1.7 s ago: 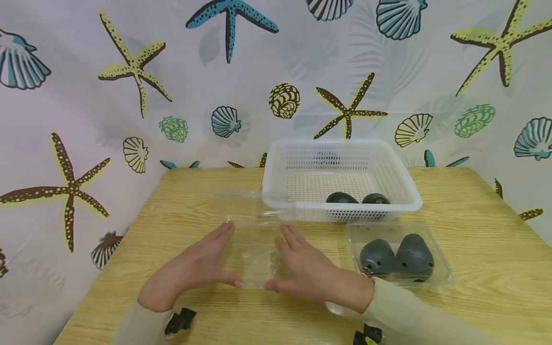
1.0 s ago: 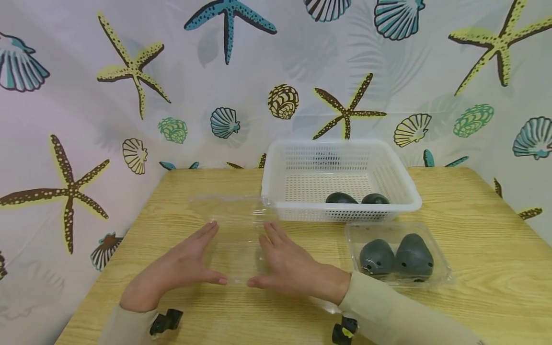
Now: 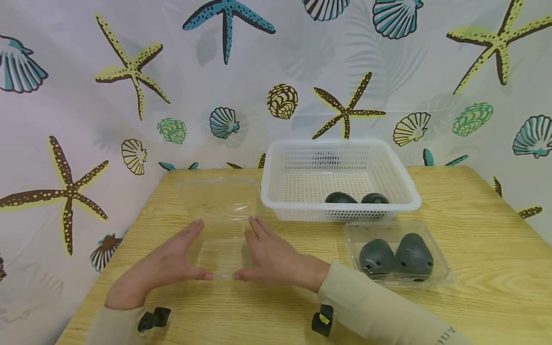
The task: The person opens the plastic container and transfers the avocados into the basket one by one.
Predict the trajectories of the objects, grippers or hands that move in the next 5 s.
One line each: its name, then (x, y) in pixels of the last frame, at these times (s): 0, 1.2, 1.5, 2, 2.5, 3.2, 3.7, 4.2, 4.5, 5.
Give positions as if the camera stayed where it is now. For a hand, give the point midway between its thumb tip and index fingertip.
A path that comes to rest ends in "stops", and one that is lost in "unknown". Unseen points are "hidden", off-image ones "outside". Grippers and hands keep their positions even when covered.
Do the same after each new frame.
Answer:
clear plastic clamshell container: (222, 228) (224, 215) (223, 214) (230, 201) stops
right hand: (244, 247) (240, 225) (241, 226) (255, 224) (280, 223) (333, 219) (369, 222) (397, 230) (410, 237) (401, 243)

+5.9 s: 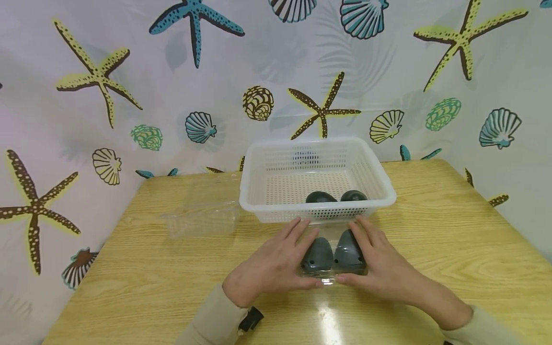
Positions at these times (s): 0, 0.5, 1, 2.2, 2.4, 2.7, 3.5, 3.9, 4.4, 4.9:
clear plastic clamshell container: (333, 254) (321, 254) (320, 253) (321, 254) (321, 253) (321, 253) (317, 252) (314, 250) stops
left hand: (320, 251) (308, 248) (308, 249) (313, 246) (312, 242) (311, 233) (295, 213) (287, 201) (282, 197) (285, 197)
right hand: (341, 244) (328, 244) (328, 244) (342, 242) (341, 241) (338, 241) (335, 243) (333, 246) (331, 254) (335, 251)

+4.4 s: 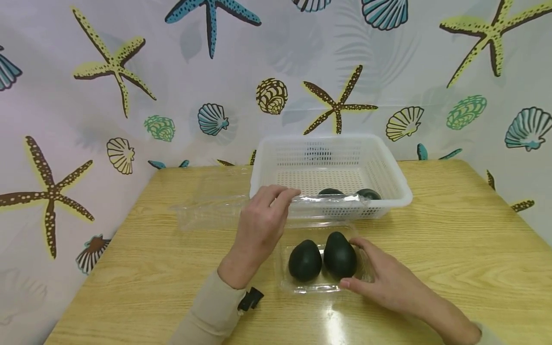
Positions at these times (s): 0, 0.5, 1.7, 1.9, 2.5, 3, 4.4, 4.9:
dark green avocado: (340, 256) (340, 256) (340, 256) (340, 256) (340, 256) (331, 269) (331, 270) (343, 269)
left hand: (294, 193) (298, 194) (303, 261) (303, 262) (299, 261) stops
right hand: (343, 254) (347, 251) (348, 252) (348, 253) (343, 248) (325, 259) (327, 261) (336, 256)

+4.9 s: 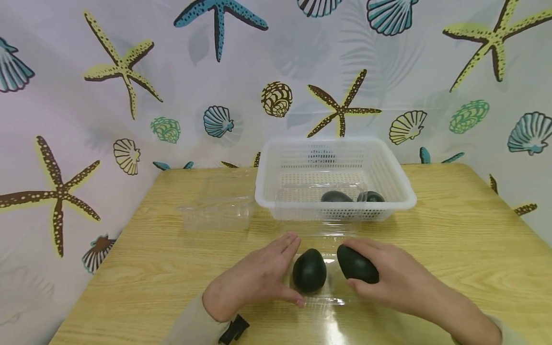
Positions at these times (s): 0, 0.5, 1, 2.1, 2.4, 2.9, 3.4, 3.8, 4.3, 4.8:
dark green avocado: (358, 265) (381, 254) (391, 239) (396, 204) (393, 194) (387, 182) (376, 179) (368, 181) (357, 185) (349, 188)
right hand: (342, 257) (361, 247) (371, 233) (380, 198) (378, 189) (373, 179) (364, 176) (354, 178) (343, 183) (337, 186)

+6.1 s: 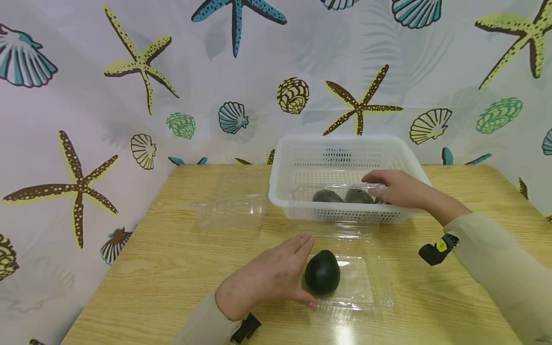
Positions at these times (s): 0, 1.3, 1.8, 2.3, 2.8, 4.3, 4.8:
dark green avocado: (322, 273) (322, 273) (322, 273) (322, 273) (322, 273) (344, 272) (346, 273)
right hand: (361, 185) (398, 200) (393, 224) (363, 250) (333, 272) (327, 270) (332, 268)

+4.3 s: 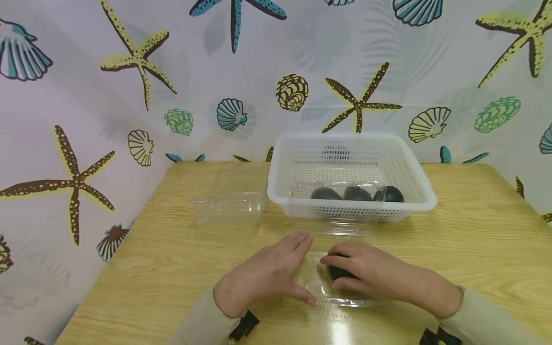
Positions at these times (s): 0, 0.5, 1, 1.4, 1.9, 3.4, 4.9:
dark green avocado: (342, 270) (344, 271) (343, 270) (344, 268) (345, 265) (391, 256) (419, 196)
right hand: (326, 268) (330, 266) (326, 269) (326, 274) (325, 270) (367, 246) (402, 193)

